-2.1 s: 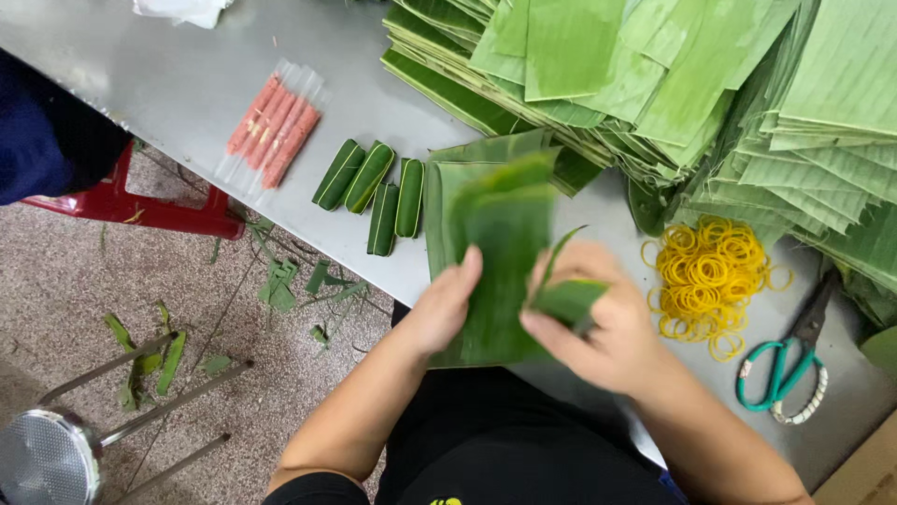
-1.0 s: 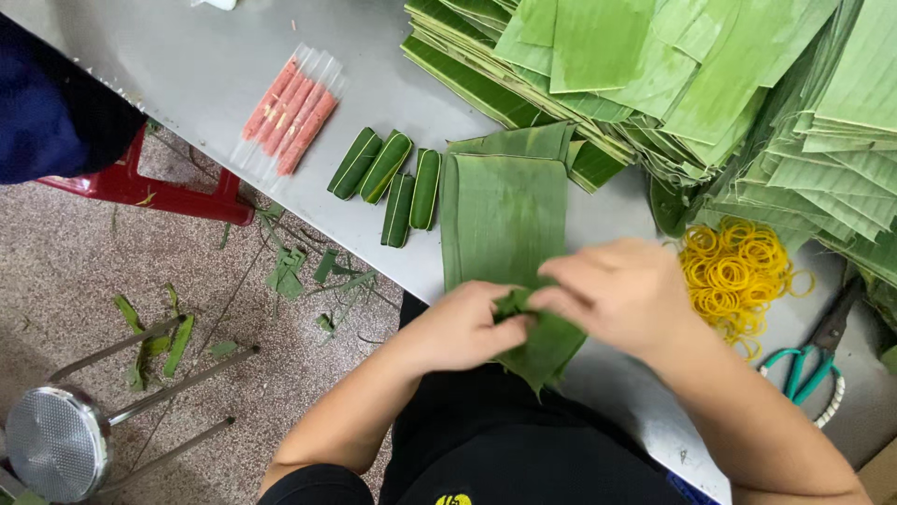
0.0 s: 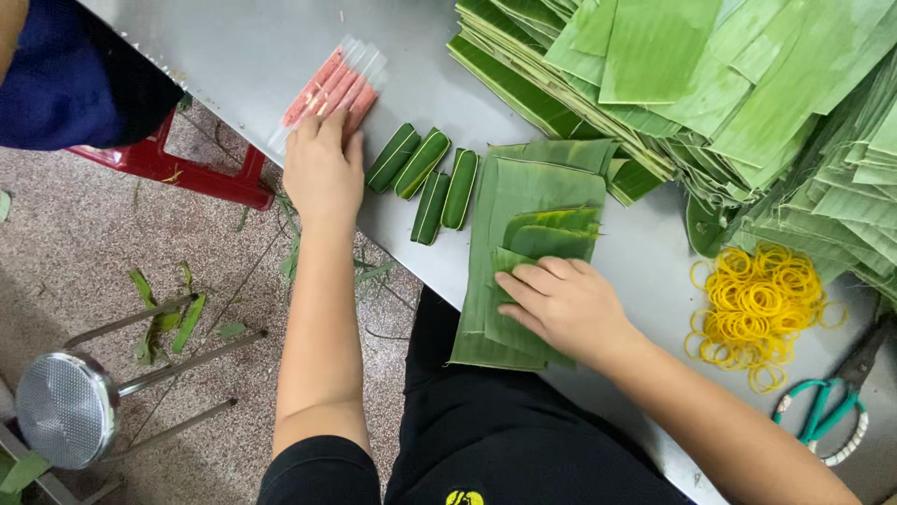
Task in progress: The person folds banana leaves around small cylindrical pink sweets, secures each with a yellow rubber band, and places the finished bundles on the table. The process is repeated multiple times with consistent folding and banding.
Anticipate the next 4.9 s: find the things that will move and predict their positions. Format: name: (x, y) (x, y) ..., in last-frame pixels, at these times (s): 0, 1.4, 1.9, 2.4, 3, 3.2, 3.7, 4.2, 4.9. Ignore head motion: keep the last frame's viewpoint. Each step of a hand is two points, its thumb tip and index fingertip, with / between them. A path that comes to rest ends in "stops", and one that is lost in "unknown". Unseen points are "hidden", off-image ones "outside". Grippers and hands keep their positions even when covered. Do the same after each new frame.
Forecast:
banana leaf pieces forming a bundle: (544, 260) (550, 269) (554, 264) (540, 249) (533, 257) (532, 229) (530, 242) (536, 258) (529, 252)
pink sweet in clear wrap: (356, 112) (532, 286) (536, 282) (535, 269) hidden hidden hidden hidden hidden
large banana leaf sheet: (526, 203) (526, 203) (526, 203) (526, 203) (526, 203) (526, 203) (558, 210) (555, 202) (553, 198)
left hand: (358, 135)/(345, 116) (503, 276)/(482, 283) (499, 311)/(514, 278) (519, 284)/(514, 270) (513, 277)/(513, 252) (515, 257)/(518, 232) (508, 328)/(528, 304) (521, 267)/(533, 238) (520, 258)/(515, 242)
right hand: (508, 307)/(502, 275) (554, 303)/(578, 308) (537, 339)/(540, 300) (549, 297)/(543, 274) (544, 279)/(547, 251) (542, 269)/(530, 242) (547, 263)/(541, 234) (548, 268)/(559, 244) (539, 267)/(538, 243)

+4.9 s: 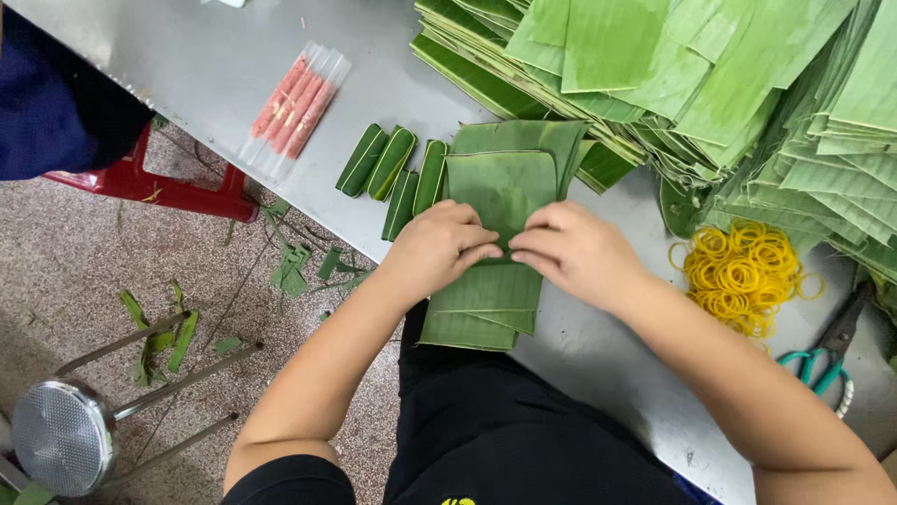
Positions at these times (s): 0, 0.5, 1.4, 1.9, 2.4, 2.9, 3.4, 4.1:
banana leaf pieces forming a bundle: (506, 250) (495, 221) (499, 268) (530, 300) (551, 325) (541, 316) (560, 351) (568, 357)
left hand: (497, 257)/(491, 241) (490, 240)/(487, 203) (528, 284)/(527, 238) (541, 316)/(531, 248) (535, 384)/(535, 251) (539, 333)/(546, 274) (535, 358)/(576, 326) (544, 401)/(578, 306)
right hand: (517, 264)/(514, 241) (524, 246)/(507, 213) (527, 275)/(519, 220) (533, 352)/(522, 278) (567, 379)/(553, 307) (543, 346)/(540, 293) (549, 363)/(543, 348) (587, 309)/(567, 302)

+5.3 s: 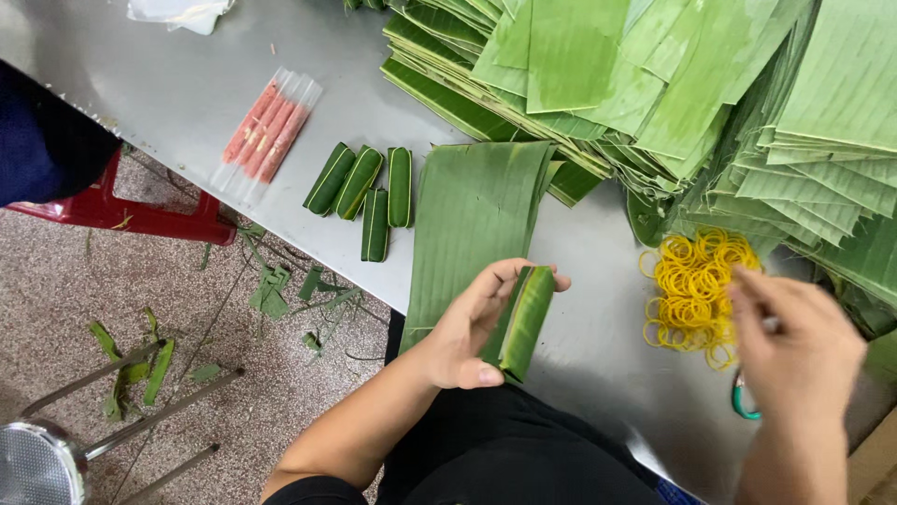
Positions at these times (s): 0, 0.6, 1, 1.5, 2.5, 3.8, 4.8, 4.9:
banana leaf pieces forming a bundle: (520, 323) (541, 366) (520, 295) (489, 309) (537, 348) hidden (372, 200) (372, 200)
yellow rubber band: hidden (575, 300) (517, 301) (520, 299) (561, 352) hidden hidden hidden
banana leaf pieces forming a bundle: hidden hidden hidden hidden hidden (433, 214) (470, 233) (474, 240)
left hand: (497, 378)/(537, 269) (519, 413)/(536, 300) (519, 346)/(513, 257) (529, 339)/(450, 258) (515, 427)/(556, 291) (440, 233)/(464, 195) (470, 250)/(481, 234) (468, 250)/(485, 236)
right hand: (726, 288)/(734, 273) (573, 316)/(568, 317) (535, 346)/(537, 342) (614, 297)/(549, 267) (572, 308)/(544, 310) (495, 313)/(498, 302) (656, 151)/(696, 83) (668, 155)/(682, 107)

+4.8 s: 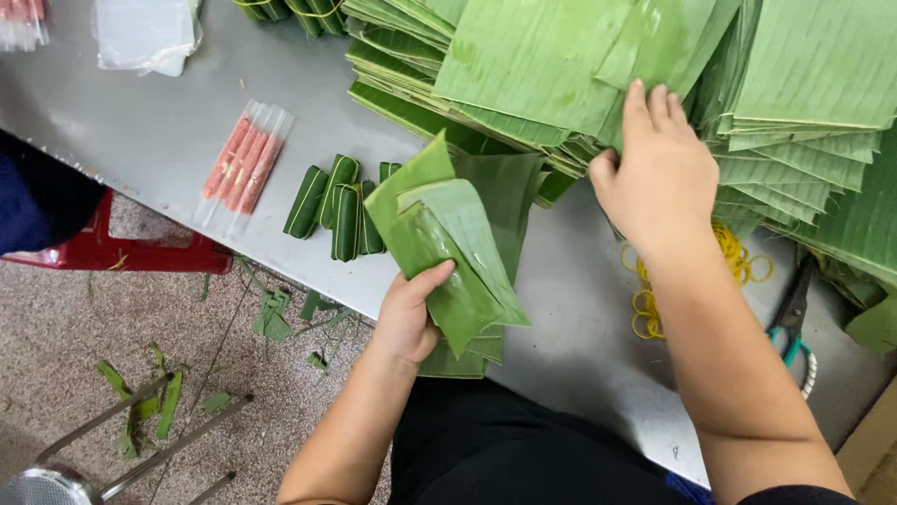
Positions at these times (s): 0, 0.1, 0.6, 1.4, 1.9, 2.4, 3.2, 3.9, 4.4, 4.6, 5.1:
banana leaf pieces forming a bundle: (444, 245) (448, 252) (451, 266) (492, 289) (467, 328) (483, 368) (489, 254) stops
pink sweet in clear wrap: (259, 175) (259, 175) (259, 175) (259, 175) (259, 175) (259, 175) (259, 175) (267, 164) (477, 286) (493, 280) (496, 282)
left hand: (445, 264)/(456, 246) (443, 263)/(460, 247) (467, 290)/(469, 257) (480, 324)/(491, 274) (413, 292)/(466, 293) (491, 382)/(499, 349) (462, 322)/(444, 275) (272, 181)/(254, 175) (468, 293)/(473, 277) (450, 276)/(469, 273) (474, 291)/(465, 287)
right hand: (614, 149)/(643, 79) (625, 152)/(632, 103) (513, 286)/(518, 241) (500, 310)/(507, 277) (496, 389)/(467, 375) (481, 340)/(531, 344) (497, 300)/(470, 272) (493, 306)/(499, 292) (509, 303)/(502, 277) (525, 288)/(521, 277) (519, 283)/(535, 278)

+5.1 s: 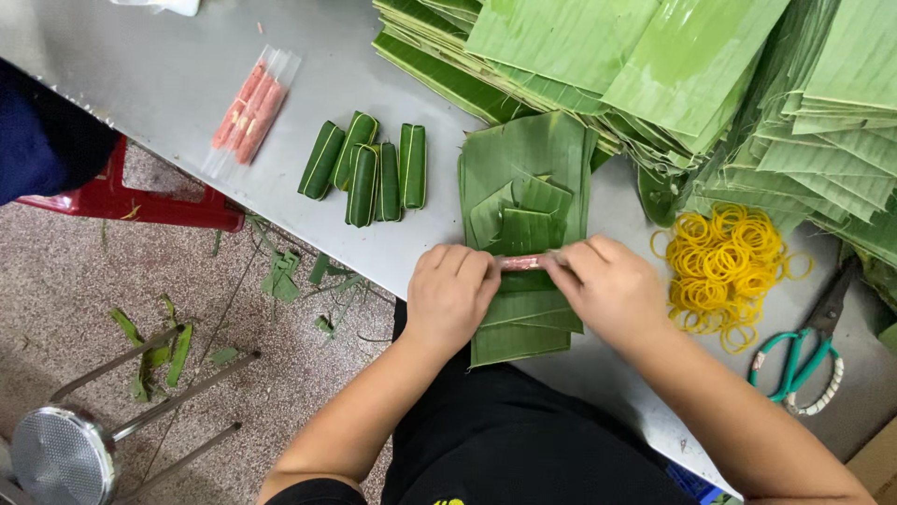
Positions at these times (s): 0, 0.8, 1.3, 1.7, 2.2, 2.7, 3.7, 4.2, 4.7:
banana leaf pieces forming a bundle: (524, 233) (528, 237) (510, 243) (531, 277) (536, 270) (526, 248) (524, 164) (517, 252) (532, 314)
large banana leaf sheet: (524, 166) (524, 166) (532, 205) (537, 218) (531, 214) (533, 199) hidden hidden hidden
left hand: (498, 270)/(489, 265) (518, 266)/(516, 242) (514, 340)/(525, 313) (511, 313)/(514, 290) (528, 300)/(527, 274) (524, 252)/(519, 236) (511, 190)/(508, 133) (526, 271)/(529, 218) (532, 322)/(538, 290)
right hand: (546, 265)/(563, 262) (539, 263)/(542, 237) (536, 258)/(529, 233) (542, 303)/(537, 273) (541, 294)/(536, 259) (539, 269)/(538, 240) (532, 195)/(539, 146) (547, 262)/(549, 206) (542, 362)/(533, 294)

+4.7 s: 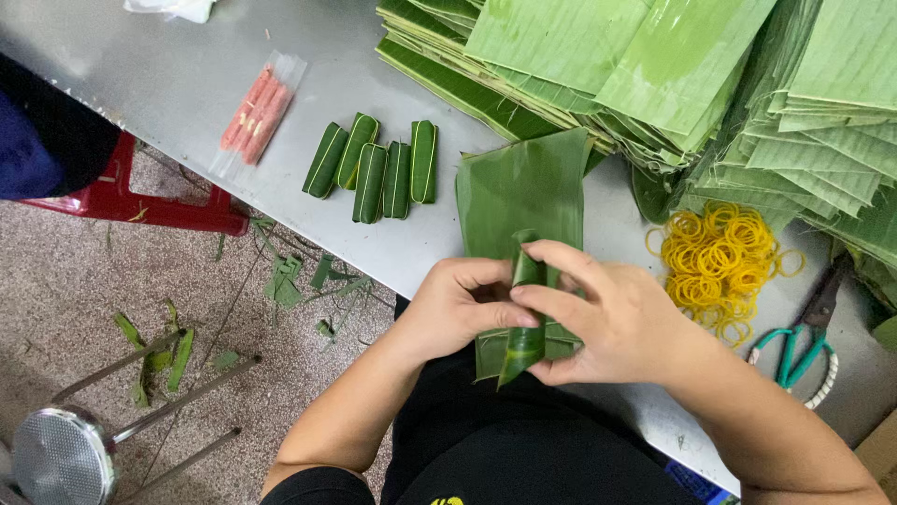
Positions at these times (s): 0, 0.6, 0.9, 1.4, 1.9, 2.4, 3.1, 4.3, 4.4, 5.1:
banana leaf pieces forming a bundle: (526, 309) (524, 294) (530, 333) (543, 327) (556, 326) (577, 333) (521, 315) (504, 301) (526, 329) (541, 344)
yellow rubber band: hidden hidden hidden hidden hidden hidden (558, 276) (566, 261) (559, 282) (573, 342)
left hand: (527, 318)/(532, 286) (536, 339)/(520, 242) (525, 339)/(554, 277) (526, 326)/(568, 295) (540, 348)/(567, 284) (573, 378)/(568, 272) (502, 372)/(543, 260) (542, 331)/(472, 260) (550, 352)/(505, 294) (524, 406)/(559, 278)
right hand: (537, 357)/(526, 289) (532, 341)/(529, 265) (530, 347)/(521, 316) (518, 342)/(516, 306) (576, 300)/(559, 290) (596, 280)/(590, 264) (567, 310)/(570, 300) (599, 291)/(551, 246) (551, 300)/(545, 236) (578, 294)/(556, 302)

